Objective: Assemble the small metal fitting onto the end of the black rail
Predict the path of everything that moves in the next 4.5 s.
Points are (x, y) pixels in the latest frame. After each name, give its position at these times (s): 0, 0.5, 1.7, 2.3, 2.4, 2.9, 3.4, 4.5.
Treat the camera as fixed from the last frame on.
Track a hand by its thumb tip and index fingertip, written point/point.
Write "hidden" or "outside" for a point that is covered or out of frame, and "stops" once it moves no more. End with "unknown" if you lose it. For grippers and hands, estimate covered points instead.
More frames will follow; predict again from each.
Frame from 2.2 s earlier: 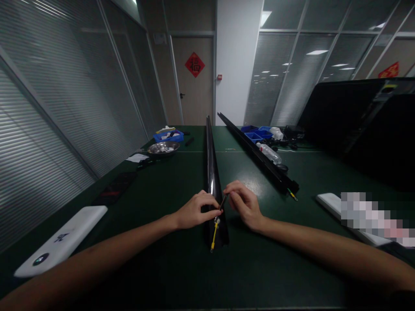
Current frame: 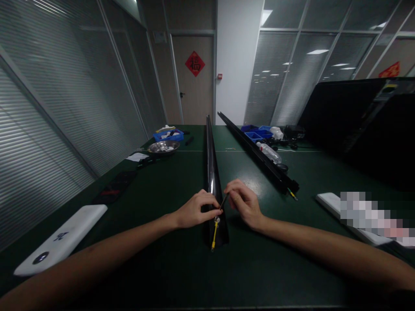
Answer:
right hand: (231, 192)/(226, 194) (233, 192)/(226, 195) (232, 193)/(225, 194) (229, 195)/(221, 191) (229, 194)/(221, 193) (228, 195)/(220, 190) (222, 197)/(216, 198) (225, 202)/(220, 200)

